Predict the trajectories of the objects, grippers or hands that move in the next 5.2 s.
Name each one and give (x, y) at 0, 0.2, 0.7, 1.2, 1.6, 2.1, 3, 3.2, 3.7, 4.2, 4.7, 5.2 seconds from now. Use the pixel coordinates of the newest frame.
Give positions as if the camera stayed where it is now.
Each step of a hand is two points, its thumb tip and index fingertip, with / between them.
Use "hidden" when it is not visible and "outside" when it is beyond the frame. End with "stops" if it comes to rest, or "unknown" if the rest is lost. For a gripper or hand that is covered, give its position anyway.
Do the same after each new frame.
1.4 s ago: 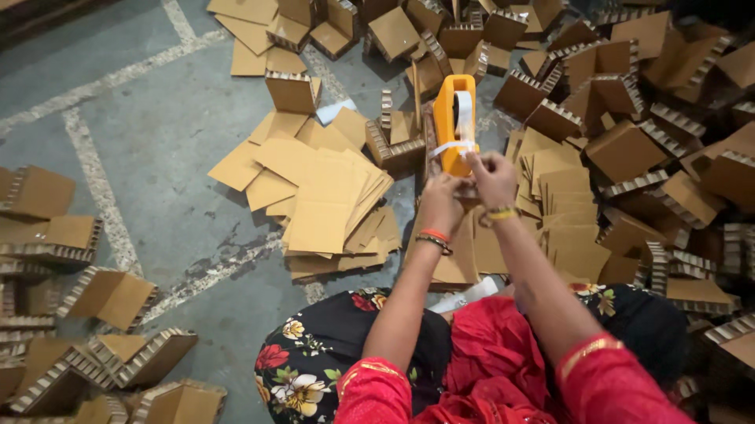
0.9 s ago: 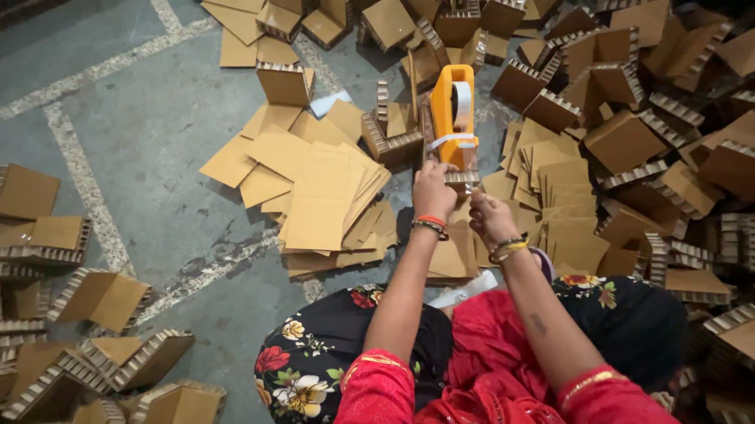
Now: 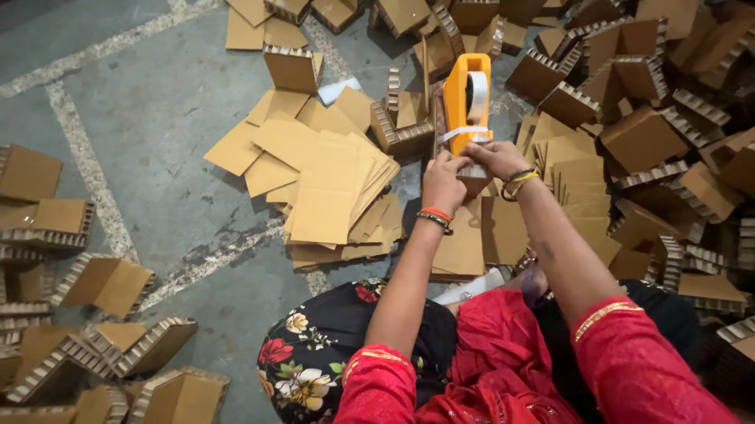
taped cardboard corner protector: (473, 180) (476, 183) (487, 189) (502, 229) hidden hidden hidden hidden hidden hidden hidden hidden
L-shaped honeycomb cardboard piece: (650, 183) (650, 183) (650, 183) (650, 183) (650, 183) (636, 181) (460, 225) (456, 230) (456, 226) (474, 206) (476, 199) (465, 178)
brown honeycomb cardboard square: hidden hidden hidden hidden hidden hidden hidden hidden hidden hidden (588, 140) (472, 215)
thin tan cardboard sheet: (460, 239) (460, 239) (460, 239) (460, 239) (460, 239) (466, 218) (455, 189) (450, 185) (459, 183) (474, 175) (474, 175) (467, 175)
left hand: (453, 178)/(471, 164) (455, 180)/(474, 169) (476, 193)/(488, 187) (455, 168)/(462, 155) (441, 196)/(429, 175) (448, 213)/(427, 169) (440, 202)/(427, 171) (444, 203)/(431, 172) (456, 193)/(454, 189) (459, 203)/(468, 186) (461, 200)/(468, 179) (449, 198)/(457, 181)
right hand: (470, 147)/(467, 156) (472, 159)/(472, 172) (482, 175)/(465, 162) (503, 189)/(493, 195) (619, 103)/(614, 79) (636, 183)/(655, 168) (473, 278)/(456, 257) (472, 233)/(463, 204) (474, 218)/(458, 190) (537, 161)/(556, 138) (562, 139)/(599, 116) (480, 192)/(490, 178)

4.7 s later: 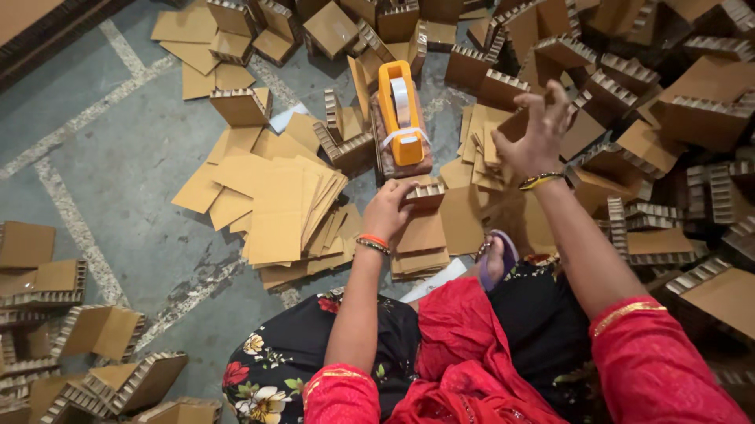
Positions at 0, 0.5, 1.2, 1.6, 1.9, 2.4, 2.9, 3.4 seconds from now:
L-shaped honeycomb cardboard piece: (422, 205) (410, 186) (408, 190) (408, 190) (411, 204) (412, 204) (412, 198) (422, 194)
brown honeycomb cardboard square: (519, 127) (425, 220) (419, 226) (418, 229) (414, 210) (417, 214) (416, 209) (425, 203)
thin tan cardboard sheet: (419, 180) (411, 182) (400, 185) (404, 185) (415, 231) (418, 233) (421, 226) (423, 217)
left hand: (413, 207)/(415, 186) (403, 207)/(407, 189) (412, 224)/(410, 191) (413, 226)/(408, 189) (409, 214)/(406, 183) (403, 208)/(399, 206) (402, 201)/(405, 197) (398, 197)/(406, 180)
right hand: (496, 131)/(524, 103) (424, 197)/(432, 182) (414, 207)/(418, 191) (429, 232)/(413, 185) (426, 210)/(410, 184) (418, 205)/(413, 192) (424, 207)/(409, 190) (424, 211)/(435, 189)

